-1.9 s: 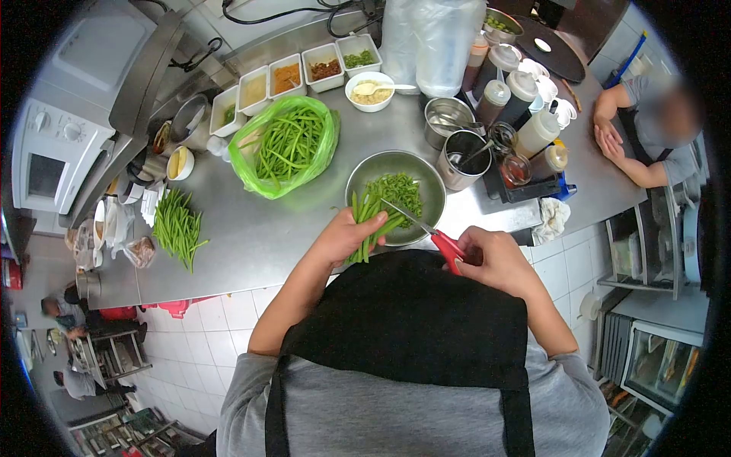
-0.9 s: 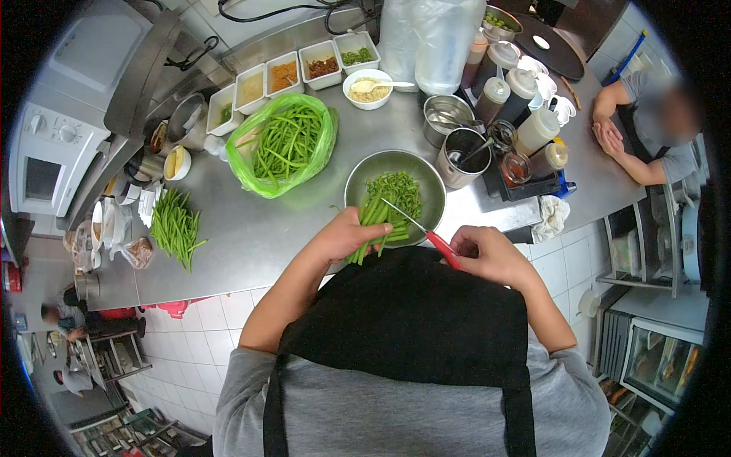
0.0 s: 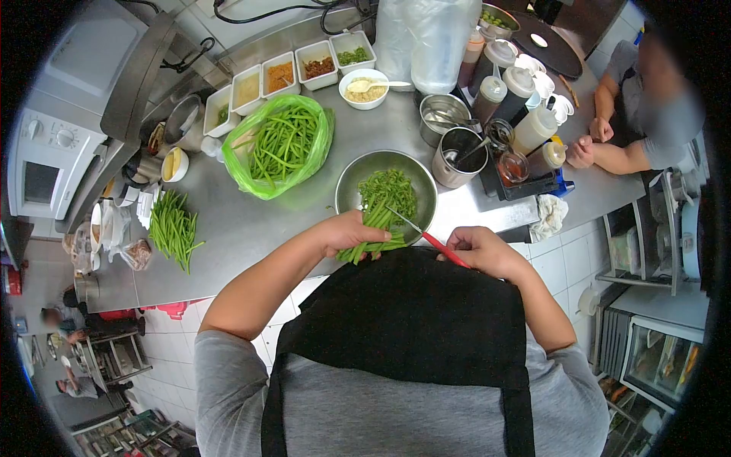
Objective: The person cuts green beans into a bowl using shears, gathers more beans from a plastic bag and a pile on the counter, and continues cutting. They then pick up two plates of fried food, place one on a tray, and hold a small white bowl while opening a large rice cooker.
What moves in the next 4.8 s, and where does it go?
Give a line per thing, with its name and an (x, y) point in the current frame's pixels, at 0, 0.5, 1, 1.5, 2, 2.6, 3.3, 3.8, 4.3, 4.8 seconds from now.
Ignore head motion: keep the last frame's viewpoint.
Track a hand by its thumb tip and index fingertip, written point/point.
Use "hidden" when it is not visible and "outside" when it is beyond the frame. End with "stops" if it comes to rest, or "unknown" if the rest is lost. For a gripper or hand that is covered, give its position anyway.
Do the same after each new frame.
red-handled kitchen shears: (428, 236) (443, 241) (442, 242) (442, 245) (442, 238) (439, 232) (477, 221) (484, 224) (475, 219) (465, 213)
bunch of green beans: (371, 232) (369, 225) (370, 228) (370, 218) (371, 226) (375, 230) (164, 218) hidden hidden hidden
left hand: (393, 237)/(390, 237) (386, 229)/(383, 232) (387, 230)/(388, 225) (388, 229)/(384, 221) (385, 243)/(383, 234) (383, 254)/(385, 246) (169, 230)/(158, 210) (241, 190)/(223, 159) (248, 165)/(216, 169) (336, 198)/(332, 170)
right hand: (446, 256)/(453, 257) (469, 270)/(478, 258) (468, 267)/(475, 261) (464, 268)/(467, 265) (468, 266)/(470, 257) (451, 251)/(458, 251) (485, 247)/(489, 241) (500, 239)/(501, 227) (424, 181)/(420, 169) (366, 158)/(359, 153)

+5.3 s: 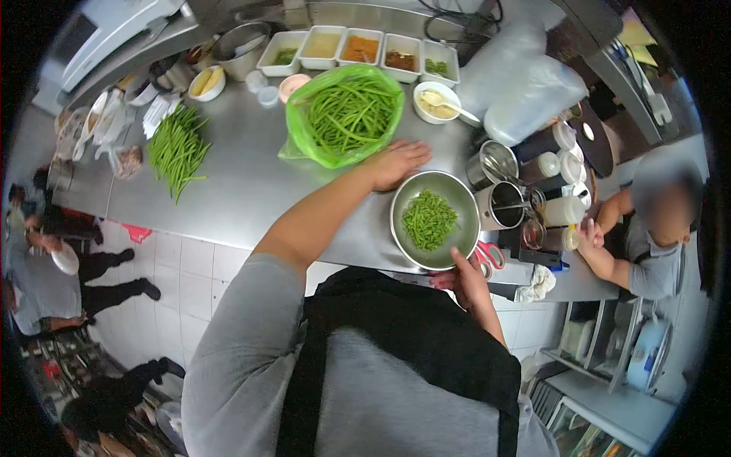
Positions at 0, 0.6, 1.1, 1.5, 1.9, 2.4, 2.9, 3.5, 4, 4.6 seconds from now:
steel bowl of bean trimmings: (434, 221) (465, 319) (402, 301) (481, 328) (425, 250) (418, 214) stops
green plastic bag of beans: (345, 114) (345, 114) (345, 114) (345, 114) (349, 116) (361, 122) (351, 125) (359, 127) (358, 132) (364, 126)
left hand: (414, 171)/(429, 156) (384, 226)/(390, 205) (410, 325)/(422, 309) (399, 252)/(418, 227) (327, 93)/(320, 55) (357, 74)/(358, 63) (303, 75)/(300, 68) (307, 84)/(296, 74) (342, 207)/(339, 194) (354, 102)/(357, 97)
right hand: (455, 250)/(448, 253) (487, 339)/(481, 332) (425, 320)/(417, 310) (501, 348)/(498, 338) (461, 266)/(456, 262) (408, 119)/(433, 90) (402, 84)/(396, 79) (406, 100)/(414, 91) (407, 105)/(423, 81) (420, 109)/(432, 86)

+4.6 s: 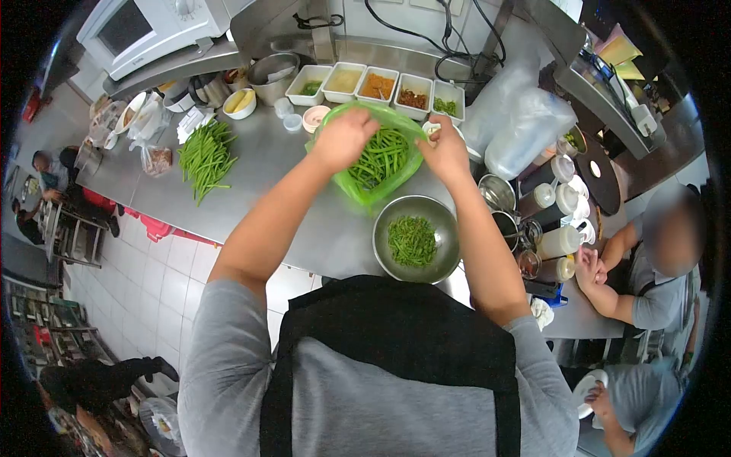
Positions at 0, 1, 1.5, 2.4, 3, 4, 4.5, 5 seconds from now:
left hand: (363, 132)/(366, 128) (358, 145)/(362, 143) (380, 151)/(407, 145) (394, 160)/(407, 163) (389, 209)/(392, 191) (390, 206)/(405, 192) (386, 210)/(399, 198) (355, 168)/(362, 151)
right hand: (421, 141)/(432, 121) (459, 186)/(463, 177) (416, 147)/(426, 122) (426, 157)/(427, 136) (387, 155)/(379, 150) (399, 172)/(372, 155) (388, 175)/(378, 143) (380, 162)/(370, 139)

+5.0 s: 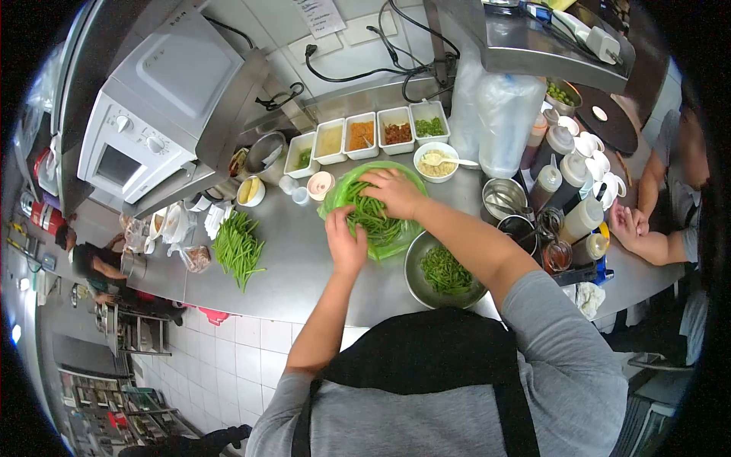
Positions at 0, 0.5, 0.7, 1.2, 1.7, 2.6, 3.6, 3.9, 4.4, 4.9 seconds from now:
bunch of green beans: hidden (371, 189) (367, 182) (367, 200) (374, 174) (390, 160) (365, 201) (327, 180) (292, 160) (352, 170)
left hand: (358, 227)/(358, 210) (348, 224)/(351, 211) (348, 219)/(348, 203) (358, 210)/(352, 194) (354, 217)/(354, 201) (358, 235)/(351, 217) (383, 203)/(373, 193) (342, 172)/(336, 166) (302, 142)/(296, 138) (371, 165)/(365, 153)
right hand: (382, 210)/(364, 194) (374, 194)/(368, 173) (369, 189)/(365, 165) (373, 207)/(366, 186) (363, 174)/(367, 152) (378, 146)/(380, 146) (334, 182)/(327, 168) (348, 214)/(343, 168) (379, 198)/(374, 181) (387, 167)/(372, 165)

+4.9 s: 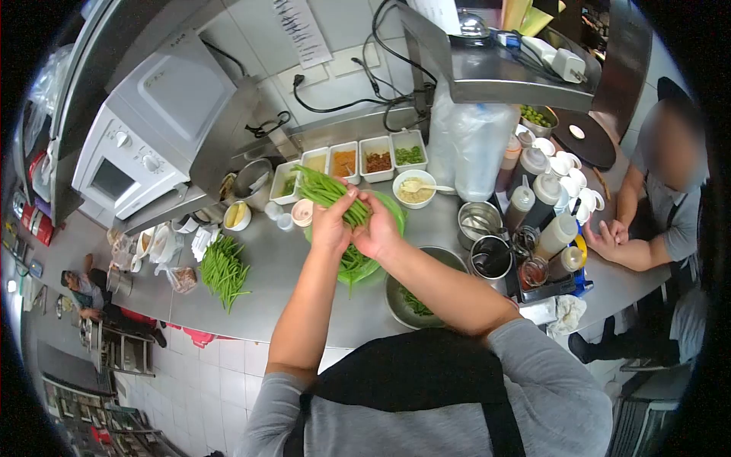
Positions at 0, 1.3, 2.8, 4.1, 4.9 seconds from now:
bunch of green beans: (333, 197) (400, 318) (401, 315) (410, 271) (413, 266)
left hand: (351, 192)/(345, 181) (386, 288)/(424, 303) (410, 323)/(427, 306) (422, 273)/(413, 256) (425, 269)/(404, 240)
right hand: (366, 194)/(353, 192) (399, 255)/(363, 278) (397, 257)/(373, 260) (416, 264)/(394, 266) (422, 259)/(400, 258)

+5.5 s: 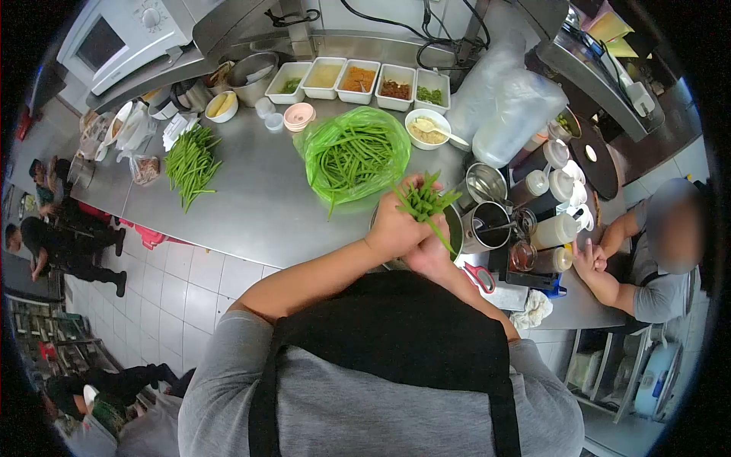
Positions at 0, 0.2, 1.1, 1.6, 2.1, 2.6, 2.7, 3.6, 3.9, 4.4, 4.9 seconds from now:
bunch of green beans: (425, 205) (400, 184) (368, 206) (334, 207) (369, 272) (360, 210) (374, 197) (404, 213) (418, 204) (415, 211) (406, 198)
left hand: (437, 215)/(429, 186) (418, 181)/(422, 177) (375, 183)/(375, 185) (358, 228)/(352, 214) (362, 275)/(367, 260) (387, 218)/(382, 214) (404, 202)/(398, 198) (435, 220)/(427, 198) (439, 219)/(428, 185) (443, 221)/(438, 188) (426, 199)/(419, 174)
right hand: (438, 199)/(416, 187) (455, 193)/(419, 182) (405, 239)/(390, 234) (402, 319)/(386, 317) (419, 294)/(413, 281) (437, 299)/(435, 287) (443, 295)/(441, 278) (442, 209)/(414, 197) (429, 206)/(411, 195) (435, 201)/(417, 189) (421, 206)/(404, 195)

